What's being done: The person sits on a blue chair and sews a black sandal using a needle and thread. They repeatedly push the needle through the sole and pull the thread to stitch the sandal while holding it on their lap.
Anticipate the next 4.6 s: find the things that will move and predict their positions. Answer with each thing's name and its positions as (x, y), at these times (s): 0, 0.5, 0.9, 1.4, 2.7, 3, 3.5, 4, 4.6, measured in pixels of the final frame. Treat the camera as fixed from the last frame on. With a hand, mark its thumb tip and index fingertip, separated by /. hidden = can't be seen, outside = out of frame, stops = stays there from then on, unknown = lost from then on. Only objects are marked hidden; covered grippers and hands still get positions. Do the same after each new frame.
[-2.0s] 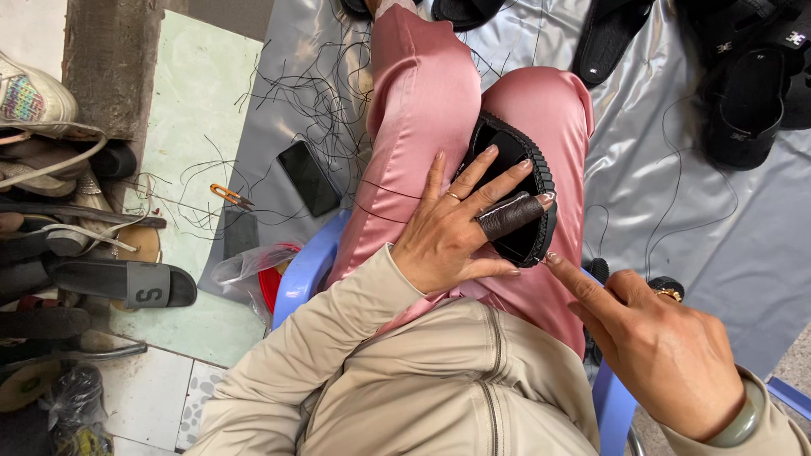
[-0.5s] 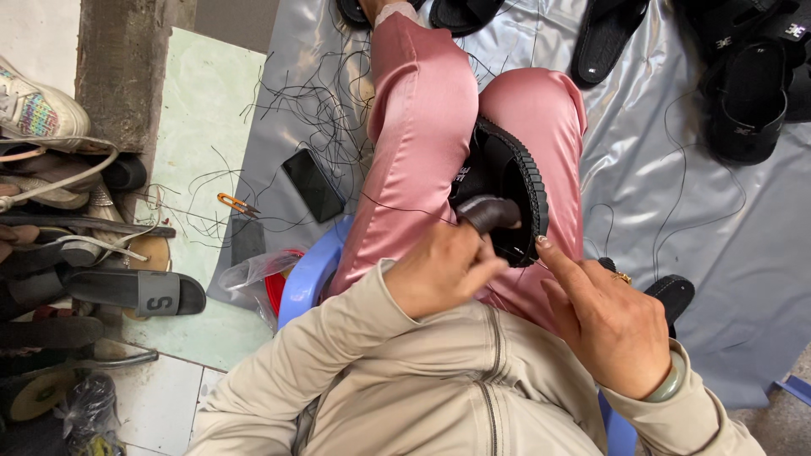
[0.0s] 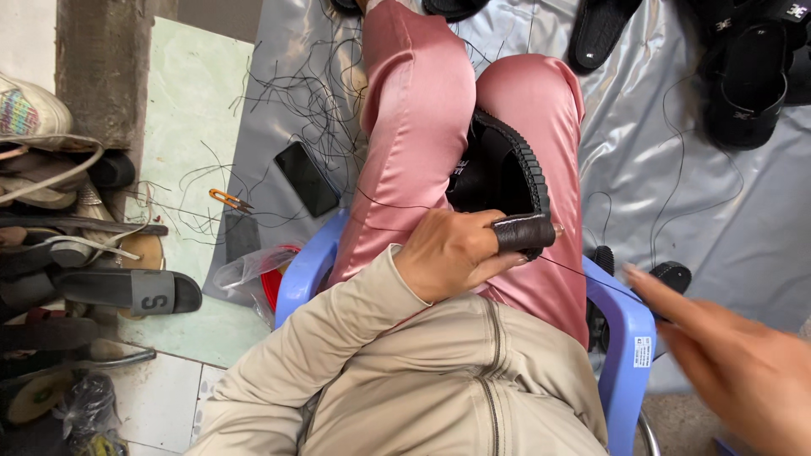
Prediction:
sewing needle with wooden handle: (653, 310) (625, 308) hidden hidden (582, 262) (600, 271) (557, 248) stops
black sewing thread: (570, 270) (489, 225) (492, 227) (549, 256) (417, 205) (384, 186) (384, 186) (434, 207) (395, 200)
left hand: (522, 257)/(510, 232) (432, 165)/(399, 129) (540, 360)/(529, 343) (435, 313)/(447, 310) (241, 151)/(207, 111) (515, 276)/(524, 192) (526, 259)/(543, 186) (492, 323)/(531, 285) (505, 241)/(508, 229)
right hand: (669, 335)/(639, 272) (582, 310)/(591, 304) (536, 352)/(513, 289) (768, 230)/(772, 206) (594, 290)/(554, 240) (611, 286)/(553, 242) (576, 281)/(557, 240) (566, 273)/(567, 261) (560, 270)/(554, 226)

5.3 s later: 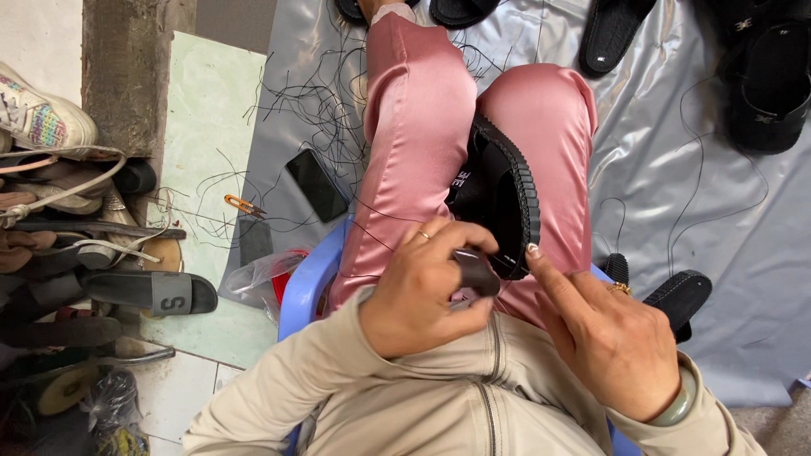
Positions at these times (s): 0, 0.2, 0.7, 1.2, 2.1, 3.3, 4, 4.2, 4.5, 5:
sewing needle with wooden handle: (522, 269) (521, 268) (538, 265) (617, 345) hidden (675, 292) (600, 287) (609, 289) (550, 257) (551, 272)
black sewing thread: (393, 218) (411, 222) (402, 223) (555, 294) (437, 193) (473, 227) (380, 216) (380, 216) (380, 216) (434, 230)
left hand: (491, 297)/(487, 280) (461, 318)/(470, 312) (503, 295)/(523, 239) (481, 251)/(517, 232) (509, 304)/(528, 260) (524, 292)/(533, 253) (512, 286)/(515, 206) (525, 279)/(534, 206) (521, 273)/(523, 211) (481, 336)/(454, 322)
right hand: (547, 289)/(533, 253) (553, 289)/(535, 253) (559, 311)/(546, 253) (647, 381)/(617, 339) (580, 325)/(559, 276) (632, 272)/(635, 278) (615, 299)/(554, 252) (632, 297)/(558, 249) (564, 289)/(556, 249) (574, 299)/(567, 273)

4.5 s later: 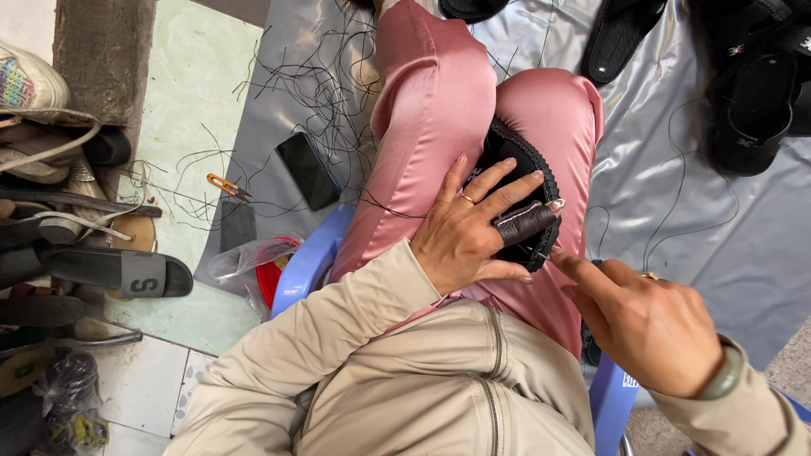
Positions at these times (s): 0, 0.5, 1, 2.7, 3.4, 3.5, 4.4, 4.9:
black sandal: (517, 185) (524, 203) (522, 193) (516, 200) (516, 200) (516, 200) (525, 181) (517, 187)
sewing needle with wooden handle: (558, 262) (559, 277) (544, 268) hidden (598, 341) (643, 331) (583, 235) (615, 279)
black sewing thread: (390, 210) (448, 228) (408, 220) (566, 268) (476, 194) (507, 226) (425, 229) (420, 240)
left hand: (527, 276)/(537, 216) (498, 339)/(469, 324) (511, 286)/(532, 224) (438, 290)/(405, 284) (368, 34)/(398, 54) (427, 67)/(451, 76) (495, 265)/(477, 258) (343, 195)/(324, 152)
right hand: (570, 295)/(565, 255) (580, 305)/(575, 279) (567, 303)/(554, 255) unknown

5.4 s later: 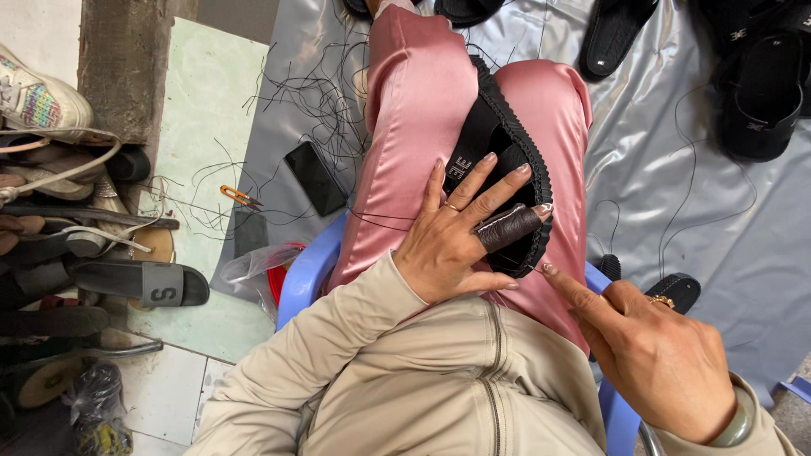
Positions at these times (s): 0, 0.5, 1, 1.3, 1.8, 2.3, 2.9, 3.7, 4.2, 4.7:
sewing needle with wooden handle: (573, 294) (581, 292) (537, 266) (554, 276) (539, 266) (549, 273) (564, 272) (637, 332) (572, 340) (583, 338)
black sewing thread: (380, 222) (380, 222) (390, 223) (473, 244) (476, 238) (485, 248) (383, 233) (481, 227) (488, 225) (543, 265)
left hand: (514, 285)/(543, 214) (515, 282)/(547, 211) (503, 263)/(488, 257) (501, 294)/(503, 285) (476, 239)/(473, 216) (493, 300)/(502, 295) (516, 274)/(519, 242) (428, 188)/(398, 168) (550, 321)/(572, 303) (440, 278)/(428, 250)
right hand: (584, 316)/(555, 269) (580, 306)/(545, 265) (535, 287)/(562, 290) (540, 286)/(552, 256) (547, 281)/(549, 254) (549, 279)/(550, 252) (581, 303)/(564, 245) (613, 322)/(602, 327) (575, 306)/(528, 282) (736, 258)/(738, 243)

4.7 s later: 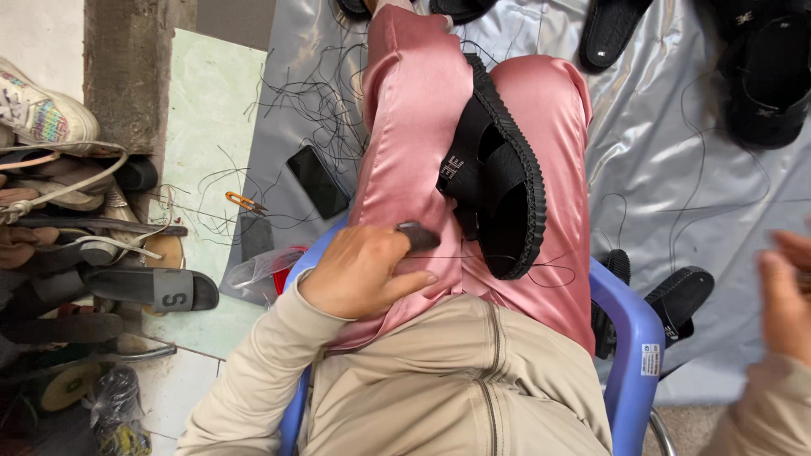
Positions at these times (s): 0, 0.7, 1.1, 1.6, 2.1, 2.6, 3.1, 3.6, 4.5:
sewing needle with wooden handle: (574, 337) (590, 335) (649, 273) (585, 281) (548, 259) (543, 260) (538, 261) (529, 254) (643, 318)
black sewing thread: (539, 263) (472, 211) (434, 237) (371, 221) (371, 221) (503, 78) (403, 230) (387, 232) (467, 224)
left hand: (433, 279)/(422, 251) (384, 94)/(420, 118) (400, 222)/(399, 177) (503, 283)/(508, 206) (509, 271)/(538, 196) (583, 221)/(581, 240) (464, 333)/(458, 324) (496, 271)/(502, 211) (394, 175)/(362, 172)
right hand: (738, 252)/(740, 237) (618, 292)/(619, 324) (614, 279)/(615, 241) (590, 306)/(554, 256) (578, 289)/(559, 256) (547, 283)/(558, 271) (572, 282)/(565, 281) (556, 279)/(541, 242) (616, 333)/(610, 314)

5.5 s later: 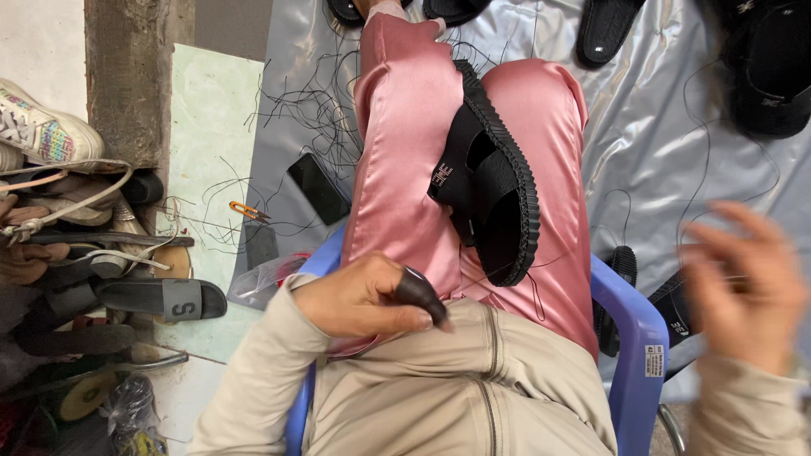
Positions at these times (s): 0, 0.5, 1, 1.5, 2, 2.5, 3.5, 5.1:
black sandal: (485, 177) (485, 177) (485, 177) (486, 170) (492, 161) (471, 178) (481, 175) (479, 185)
sewing needle with wooden handle: (732, 279) (593, 319) (620, 259) (560, 270) (547, 256) (520, 278) (676, 344) hidden
black sewing thread: (539, 272) (450, 215) (412, 218) (489, 247) (378, 224) (474, 248) (566, 291) (538, 274)
left hand: (423, 311)/(434, 310) (308, 75)/(334, 80) (463, 257)/(469, 238) (471, 261)/(455, 194) (523, 284)/(534, 201) (444, 269)/(442, 270) (516, 283)/(534, 250) (445, 292)/(441, 284)
right hand: (687, 259)/(691, 232) (627, 265)/(628, 298) (597, 266)/(606, 240) (585, 294)/(546, 246) (574, 290)/(559, 254) (537, 306)/(540, 282) (679, 368)/(659, 303) unknown

